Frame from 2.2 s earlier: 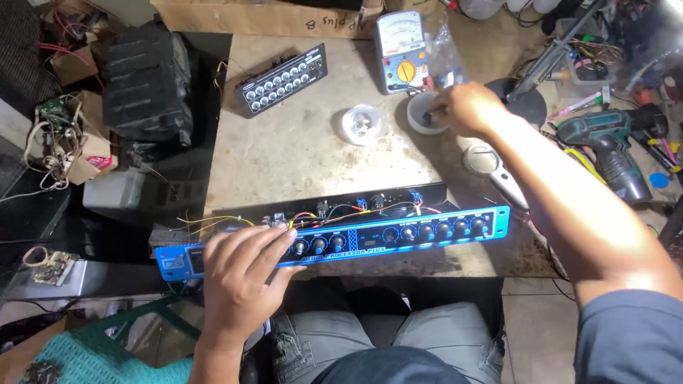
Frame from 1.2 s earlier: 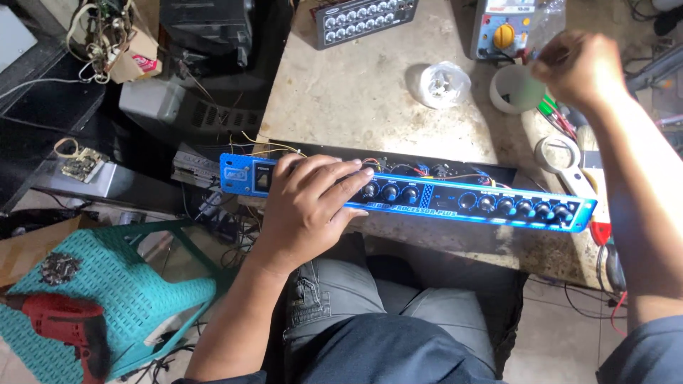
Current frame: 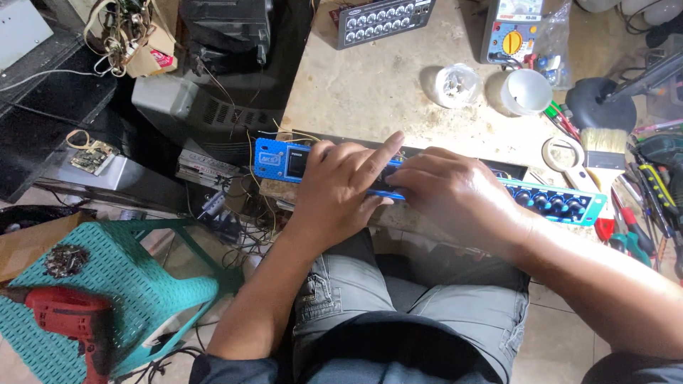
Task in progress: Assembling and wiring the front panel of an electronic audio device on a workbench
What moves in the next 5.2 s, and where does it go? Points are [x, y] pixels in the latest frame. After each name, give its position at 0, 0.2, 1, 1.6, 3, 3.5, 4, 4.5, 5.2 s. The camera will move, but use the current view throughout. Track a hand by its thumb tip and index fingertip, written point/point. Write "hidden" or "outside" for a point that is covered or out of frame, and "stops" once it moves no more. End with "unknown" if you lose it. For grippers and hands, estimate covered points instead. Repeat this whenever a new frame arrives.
right hand: [399, 190]/[394, 183] [400, 190]/[392, 179] [405, 189]/[391, 178] [404, 193]/[380, 180] [409, 189]/[397, 173] [402, 188]/[396, 177] [404, 186]/[397, 177] [409, 192]/[399, 170] [408, 178]/[404, 175]

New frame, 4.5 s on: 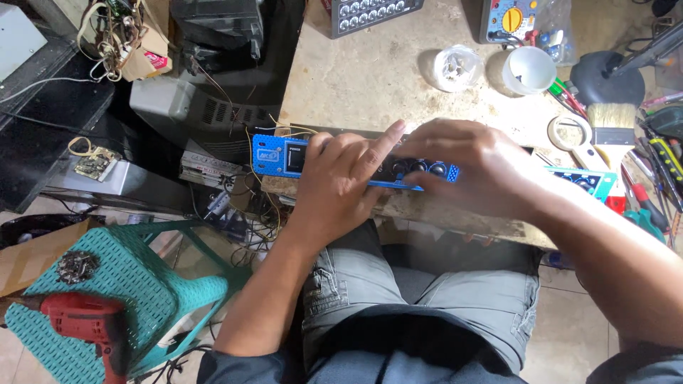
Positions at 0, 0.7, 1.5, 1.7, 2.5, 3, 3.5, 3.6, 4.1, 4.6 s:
blue-fronted audio processor chassis: [429, 171] [430, 169] [439, 172] [440, 176] [434, 178] [439, 175] [445, 176] [451, 176] [456, 167] [448, 167]
small black knob: [519, 78] [519, 78] [519, 78] [519, 78] [519, 78] [519, 78] [519, 78] [519, 78] [550, 72] [599, 64]
left hand: [384, 184]/[396, 128] [389, 188]/[398, 126] [392, 190]/[392, 134] [394, 187]/[389, 138] [389, 192]/[388, 131] [392, 188]/[388, 126] [395, 188]/[413, 178] [404, 190]/[412, 179] [399, 180]/[395, 145] [400, 185]/[397, 140]
right hand: [410, 181]/[398, 159] [409, 166]/[404, 164] [421, 292]/[415, 282] [445, 214]/[447, 180] [404, 180]/[389, 138] [417, 159]/[408, 120] [572, 76]/[571, 72] [555, 74]/[550, 71] [530, 73]/[531, 76] [580, 71]/[616, 60]

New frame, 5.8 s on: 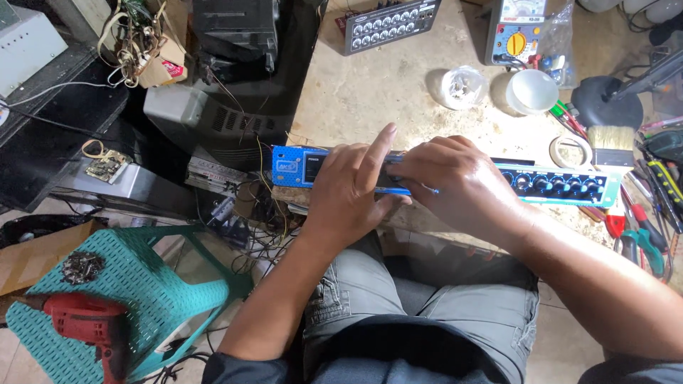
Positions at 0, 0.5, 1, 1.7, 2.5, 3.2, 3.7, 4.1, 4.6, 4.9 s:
blue-fronted audio processor chassis: [440, 177] [439, 178] [441, 176] [425, 177] [422, 173] [448, 176] [448, 177] [445, 176] [444, 180] [442, 186]
small black knob: hidden hidden hidden hidden hidden [400, 169] [396, 173] [396, 173] [398, 179] [397, 187]
left hand: [404, 201]/[390, 129] [400, 195]/[392, 128] [401, 203]/[394, 129] [395, 173]/[406, 128] [389, 166]/[404, 122] [401, 197]/[388, 124] [401, 198]/[388, 124] [406, 195]/[388, 128] [413, 199]/[391, 146] [411, 205]/[394, 160]
right hand: [401, 183]/[397, 173] [404, 183]/[403, 173] [406, 183]/[404, 174] [418, 171]/[389, 139] [413, 154]/[396, 151] [402, 179]/[386, 148] [399, 181]/[381, 151] [397, 178]/[380, 150] [479, 125]/[466, 118] [596, 160]/[591, 144]

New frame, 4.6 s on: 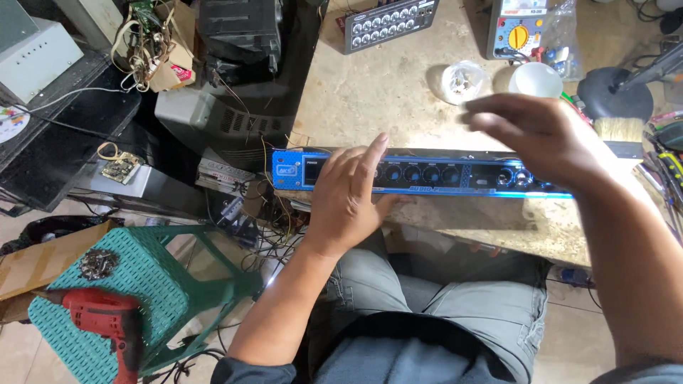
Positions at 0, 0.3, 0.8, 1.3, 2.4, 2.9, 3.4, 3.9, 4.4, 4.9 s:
blue-fronted audio processor chassis: [443, 175] [441, 181] [418, 193] [417, 181] stops
small black knob: [412, 174] [411, 183] [397, 226] [407, 212] hidden hidden hidden hidden hidden hidden
small black knob: [393, 174] [392, 182] [381, 225] [392, 210] hidden hidden hidden hidden hidden hidden
black knob panel with red circuit board: [390, 23] [390, 23] [390, 23] [390, 23] [390, 23] [390, 23] [390, 23] [390, 23] [407, 18] [383, 25]
left hand: [410, 194]/[385, 141] [408, 200]/[388, 154] [386, 223]/[378, 219] [396, 232]/[380, 211] unknown
right hand: [474, 118]/[462, 112] [598, 152]/[593, 136] [531, 245]/[548, 229] [534, 232]/[562, 228] [463, 298]/[460, 295] [519, 358]/[527, 353] outside [499, 373]/[506, 353] [499, 348]/[506, 328] [571, 348]/[568, 331]

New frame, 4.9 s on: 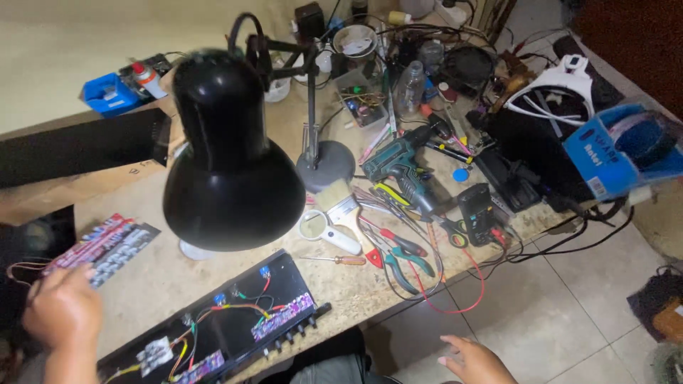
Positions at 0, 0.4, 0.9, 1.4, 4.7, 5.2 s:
black knob panel with red circuit board: [105, 251] outside outside outside hidden hidden
left hand: [77, 275]/[87, 267] outside outside outside outside outside
right hand: [442, 360]/[441, 339] outside outside outside outside outside

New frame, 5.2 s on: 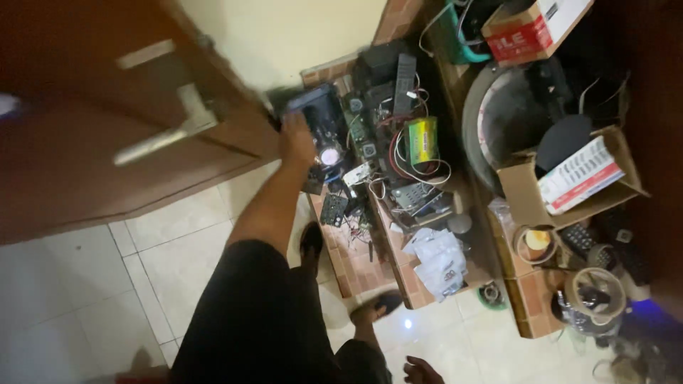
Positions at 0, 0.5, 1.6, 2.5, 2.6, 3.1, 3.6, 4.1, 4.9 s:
black tray with green pack and wires: [406, 128] [406, 128] [406, 128] [408, 119] [408, 123] [394, 120] [356, 110] [338, 121] [314, 161]
small black and clear electronic module: [418, 198] [418, 198] [418, 198] [418, 198] [418, 198] [418, 198] [425, 192] [453, 228] [448, 238]
blue and black speaker housing: [322, 128] [325, 119] [298, 127] hidden hidden hidden hidden hidden hidden
left hand: [305, 138]/[300, 113] [299, 96]/[302, 95] [317, 144]/[312, 135] [387, 136]/[367, 133] [397, 137]/[375, 130] [375, 141]/[365, 132] [336, 134]/[318, 116] [315, 141]/[303, 120] [284, 178]/[279, 161]
right hand: [415, 361]/[410, 353] [422, 346]/[416, 348] [376, 212]/[378, 203] [397, 271]/[396, 271] [402, 269]/[401, 270] [418, 227]/[420, 228] [431, 201]/[433, 199] [460, 246]/[459, 242] [466, 257]/[475, 259]

